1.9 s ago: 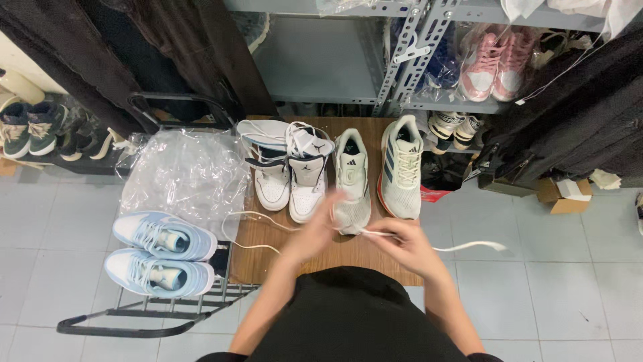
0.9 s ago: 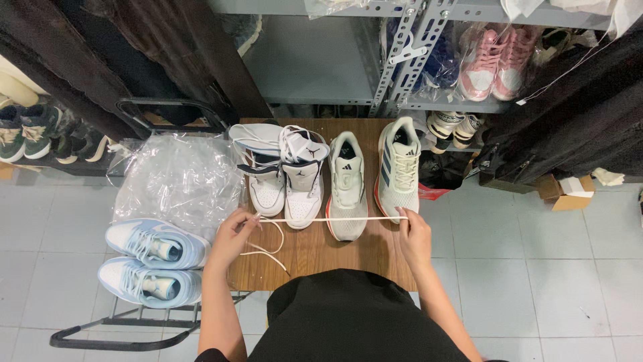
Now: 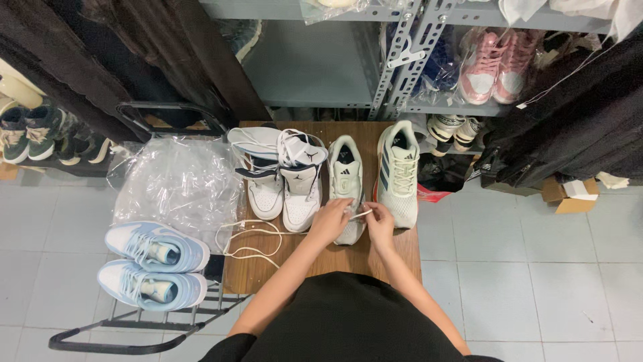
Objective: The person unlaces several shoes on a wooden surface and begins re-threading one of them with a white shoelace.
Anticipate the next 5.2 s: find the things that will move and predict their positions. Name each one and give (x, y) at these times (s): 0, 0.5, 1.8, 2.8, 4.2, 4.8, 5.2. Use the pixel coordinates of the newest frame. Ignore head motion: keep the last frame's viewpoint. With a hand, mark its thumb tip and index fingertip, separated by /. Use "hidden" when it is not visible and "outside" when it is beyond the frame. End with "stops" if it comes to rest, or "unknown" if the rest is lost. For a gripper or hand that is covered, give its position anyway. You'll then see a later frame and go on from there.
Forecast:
white shoelace: (276, 232) (276, 233) (275, 234) (333, 232) (322, 212) (316, 198) (329, 216)
left hand: (348, 214)/(350, 201) (350, 209)/(354, 202) (335, 192)/(338, 187) (333, 236)/(325, 232) (272, 210)/(274, 206) (238, 181)/(238, 169) (288, 185)/(290, 171)
right hand: (365, 207)/(364, 204) (362, 209)/(367, 203) (359, 215)/(360, 200) (426, 159)/(413, 171) (369, 221)/(368, 222) (402, 224)/(405, 225) (377, 231)/(373, 214)

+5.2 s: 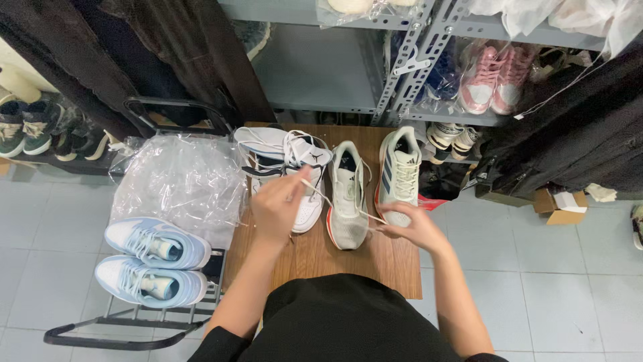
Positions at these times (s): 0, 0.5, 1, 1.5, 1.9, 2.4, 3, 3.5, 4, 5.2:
white shoelace: (340, 213) (348, 205) (368, 207) (377, 233) (324, 251) (322, 245) (327, 258) (331, 258) stops
left hand: (304, 181)/(307, 166) (333, 193)/(333, 184) (318, 194)/(317, 189) (320, 206)/(321, 200) (319, 200)/(323, 198) (320, 215)/(331, 215) (334, 230)/(325, 228) (336, 214)/(333, 214) (335, 217)/(333, 218) (345, 211)/(337, 215)
right hand: (384, 230)/(380, 213) (363, 225)/(359, 221) (442, 237)/(438, 237) (495, 308)/(479, 298) (348, 302)/(340, 303) (344, 217)/(342, 201) (338, 232)/(334, 223) (350, 211)/(346, 207) (344, 212)/(342, 208) (356, 198)/(359, 196)

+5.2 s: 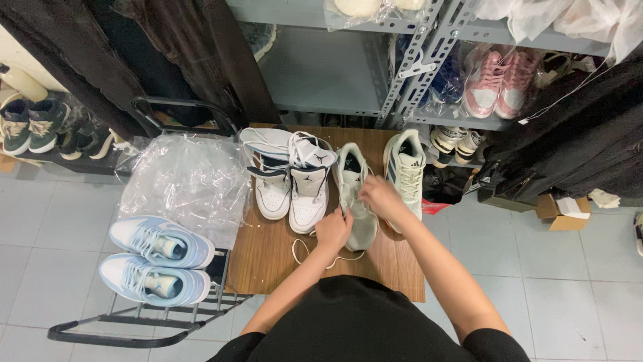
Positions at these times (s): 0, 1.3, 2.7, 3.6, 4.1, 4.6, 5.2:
white shoelace: (337, 257) (339, 221) (329, 212) (334, 219) (351, 218) (371, 207) (369, 211)
left hand: (349, 212)/(341, 216) (311, 178)/(321, 185) (226, 170)/(234, 167) (274, 195)/(281, 190) (340, 193)/(344, 186) (363, 200)/(368, 202) (363, 206)/(363, 204)
right hand: (361, 199)/(363, 197) (379, 179)/(377, 178) (376, 193)/(373, 189) (375, 183)/(374, 180) (402, 196)/(408, 193) (377, 212)/(383, 209) (372, 219)/(377, 215)

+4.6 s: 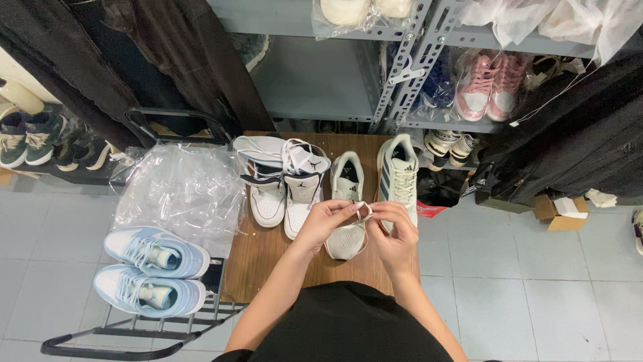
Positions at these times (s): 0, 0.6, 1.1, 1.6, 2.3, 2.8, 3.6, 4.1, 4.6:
white shoelace: (362, 214) (361, 218) (349, 217) (351, 212) (361, 142) (335, 122) (283, 184) (319, 170) (405, 136)
left hand: (354, 207)/(360, 208) (355, 213)/(355, 210) (351, 200)/(355, 188) (351, 160)/(353, 157) (364, 25)/(364, 25) (281, 0)/(273, 2) (195, 177)/(196, 178) unknown
right hand: (368, 219)/(373, 216) (363, 226)/(367, 222) (355, 240)/(363, 212) (364, 260)/(358, 259) (345, 250)/(344, 259) (344, 250)/(342, 258) (346, 250)/(342, 260) (346, 249)/(345, 260) (350, 249)/(362, 257)

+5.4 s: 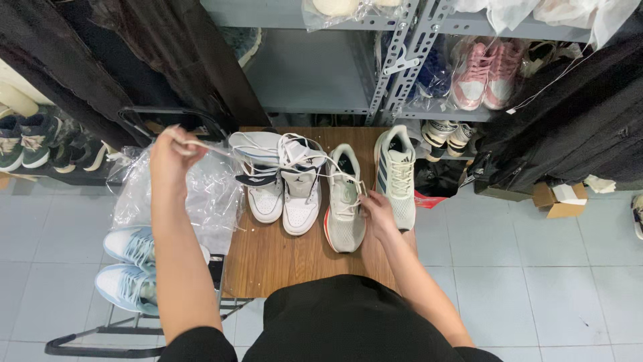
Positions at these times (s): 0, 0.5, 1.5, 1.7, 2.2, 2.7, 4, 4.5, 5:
white shoelace: (316, 173) (333, 207) (385, 208) (385, 208) (361, 221) (347, 223) (337, 225) (353, 223) (354, 223)
left hand: (175, 129)/(184, 136) (91, 179)/(97, 166) (360, 219)/(361, 215) (358, 222)/(360, 219) (344, 231)/(345, 228) (315, 233)/(313, 236) (315, 217)/(315, 209) (354, 211)/(354, 206) (353, 209)/(355, 206)
right hand: (363, 197)/(369, 191) (447, 178)/(448, 171) (512, 175)/(513, 154) (481, 182)/(484, 159) (418, 206)/(416, 192) (404, 210)/(406, 203) (370, 206)/(370, 206) (363, 203)/(369, 202) (361, 204)/(365, 196)

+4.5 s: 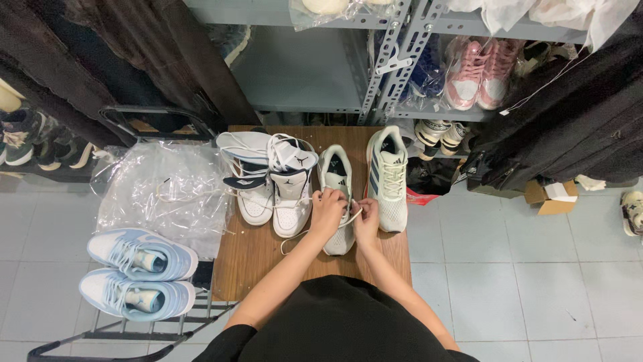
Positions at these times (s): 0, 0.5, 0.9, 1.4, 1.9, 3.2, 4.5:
white shoelace: (344, 224) (344, 224) (327, 194) (298, 197) (292, 192) (301, 209) (338, 208)
left hand: (344, 213)/(345, 207) (344, 211)/(346, 207) (298, 178)/(299, 179) (147, 188)/(149, 191) (179, 201)/(183, 197) (242, 195)/(240, 185) (299, 196)/(301, 188)
right hand: (354, 204)/(360, 203) (352, 206)/(356, 197) (356, 208)/(352, 202) (354, 210)/(351, 203) (359, 190)/(358, 189) (328, 220)/(330, 215) (379, 231)/(374, 229)

